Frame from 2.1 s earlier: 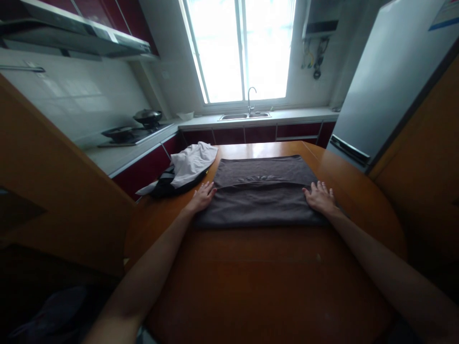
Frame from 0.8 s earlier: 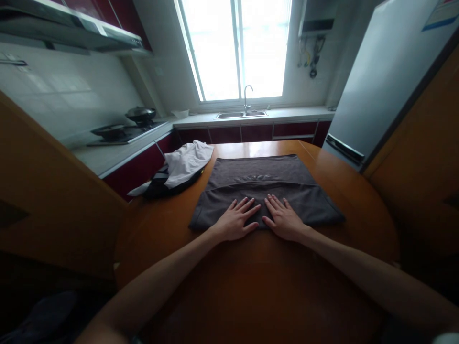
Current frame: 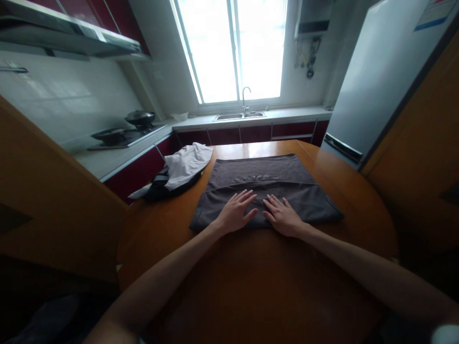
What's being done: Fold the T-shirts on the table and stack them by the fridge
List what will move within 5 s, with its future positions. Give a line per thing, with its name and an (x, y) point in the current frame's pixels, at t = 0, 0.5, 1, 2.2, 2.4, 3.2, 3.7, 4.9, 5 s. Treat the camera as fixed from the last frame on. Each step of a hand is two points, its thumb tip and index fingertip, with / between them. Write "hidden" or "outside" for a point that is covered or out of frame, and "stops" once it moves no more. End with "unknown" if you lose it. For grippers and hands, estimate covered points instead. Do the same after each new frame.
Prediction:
dark gray T-shirt: (260, 191) (260, 191) (260, 191) (260, 191) (260, 191) (265, 217) (268, 244) (261, 207) (261, 208)
left hand: (258, 213)/(259, 198) (258, 217)/(259, 200) (244, 204)/(245, 193) (197, 230)/(207, 214) (194, 229)/(204, 218) (171, 258)/(176, 256) (126, 260)/(144, 253) (205, 189)/(204, 189) (205, 189)/(204, 188)
right hand: (263, 212)/(263, 200) (266, 207)/(263, 200) (284, 194)/(281, 185) (325, 222)/(315, 204) (331, 219)/(319, 209) (374, 238)/(365, 235) (432, 213)/(411, 212) (308, 178)/(306, 177) (308, 179)/(307, 179)

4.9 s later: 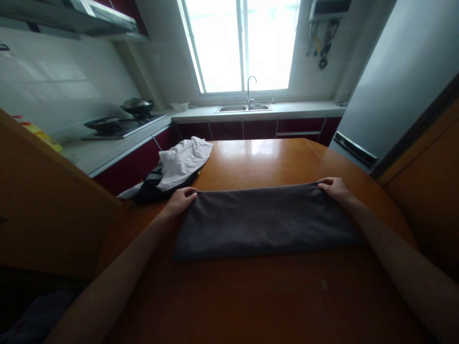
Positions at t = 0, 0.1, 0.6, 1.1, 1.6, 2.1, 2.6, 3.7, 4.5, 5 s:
dark gray T-shirt: (264, 221) (264, 222) (265, 225) (267, 236) stops
left hand: (201, 195)/(201, 193) (201, 194)/(200, 193) (203, 189)/(201, 185) (262, 205)/(258, 191) (259, 199)/(256, 189) (254, 197)/(252, 189) (265, 206)/(264, 193) (264, 205)/(265, 192) (277, 218)/(274, 204) (239, 205)/(237, 194)
right hand: (317, 186)/(316, 185) (317, 187)/(316, 186) (314, 182)/(316, 182) (265, 199)/(266, 187) (273, 193)/(275, 186) (289, 188)/(293, 185) (275, 195)/(278, 183) (275, 207)/(276, 193) (279, 206)/(277, 194) unknown

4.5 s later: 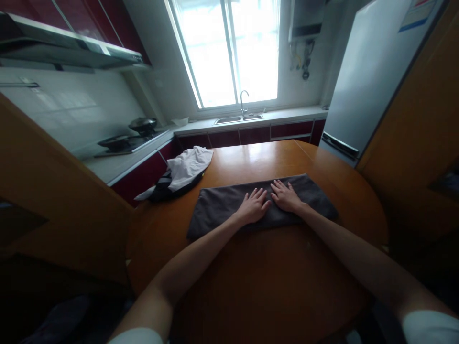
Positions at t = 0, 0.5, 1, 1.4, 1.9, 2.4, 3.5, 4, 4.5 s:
left hand: (269, 201)/(267, 191) (238, 194)/(236, 186) (229, 194)/(225, 187) (229, 195)/(225, 187) (235, 196)/(230, 187) (234, 196)/(229, 188) (246, 202)/(241, 189) (251, 208)/(248, 195) (251, 208)/(248, 195)

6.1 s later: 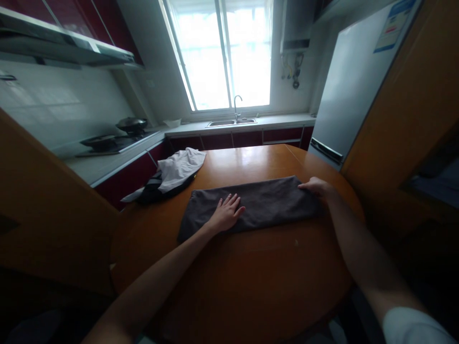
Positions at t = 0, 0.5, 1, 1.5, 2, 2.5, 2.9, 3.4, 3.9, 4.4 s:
dark gray T-shirt: (250, 205) (253, 205) (229, 209) (230, 208) (216, 210) stops
left hand: (244, 208)/(242, 198) (244, 205)/(244, 195) (247, 201)/(250, 190) (242, 197)/(242, 193) (200, 195)/(204, 190) (197, 206)/(196, 200) (194, 208)/(194, 201) (192, 209)/(193, 204) (211, 197)/(210, 190) (207, 195)/(206, 188)
right hand: (297, 187)/(302, 188) (286, 174)/(285, 169) (246, 203)/(246, 191) (252, 197)/(247, 185) (242, 231)/(230, 211) (241, 230)/(230, 215) (244, 230)/(230, 214) (247, 228)/(229, 216) (245, 230)/(226, 221) (237, 182)/(236, 173)

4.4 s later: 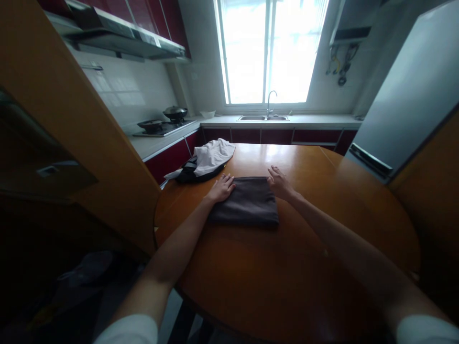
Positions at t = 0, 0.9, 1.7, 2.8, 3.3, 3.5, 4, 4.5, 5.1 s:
left hand: (235, 185)/(234, 178) (235, 186)/(235, 179) (235, 186)/(235, 179) (224, 184)/(217, 190) (218, 179)/(216, 185) (211, 178)/(212, 183) (213, 179)/(214, 184) (233, 182)/(234, 175) (234, 186)/(234, 179)
right hand: (267, 177)/(266, 168) (258, 208)/(251, 195) (281, 220)/(260, 201) (262, 228)/(252, 211) (225, 228)/(223, 223) (211, 224)/(209, 216) (208, 221)/(208, 220) (247, 212)/(241, 204) (254, 182)/(256, 172)

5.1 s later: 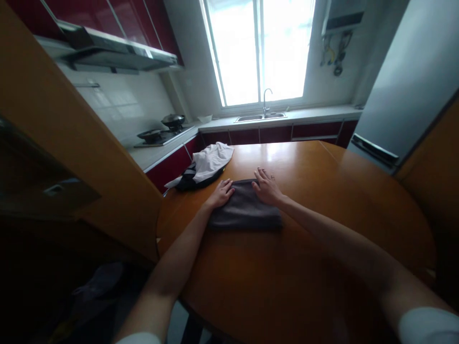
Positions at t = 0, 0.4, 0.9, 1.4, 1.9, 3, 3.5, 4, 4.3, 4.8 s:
dark gray T-shirt: (245, 204) (245, 204) (246, 203) (250, 202) (302, 186) (355, 165) (352, 166) (354, 164) stops
left hand: (234, 189)/(234, 182) (232, 187)/(229, 178) (225, 198)/(216, 203) (228, 199)/(222, 201) (277, 185)/(269, 187) (307, 156)/(305, 165) (290, 162)/(288, 171) (291, 164)/(290, 174) (292, 166)/(290, 175) (287, 161)/(288, 169)
right hand: (253, 184)/(255, 173) (267, 182)/(268, 175) (275, 196)/(280, 200) (278, 195)/(283, 197) (325, 181)/(328, 183) (325, 162)/(330, 157) (324, 170)/(326, 160) (321, 154)/(329, 146) (319, 158)/(322, 150) (305, 157)/(307, 148)

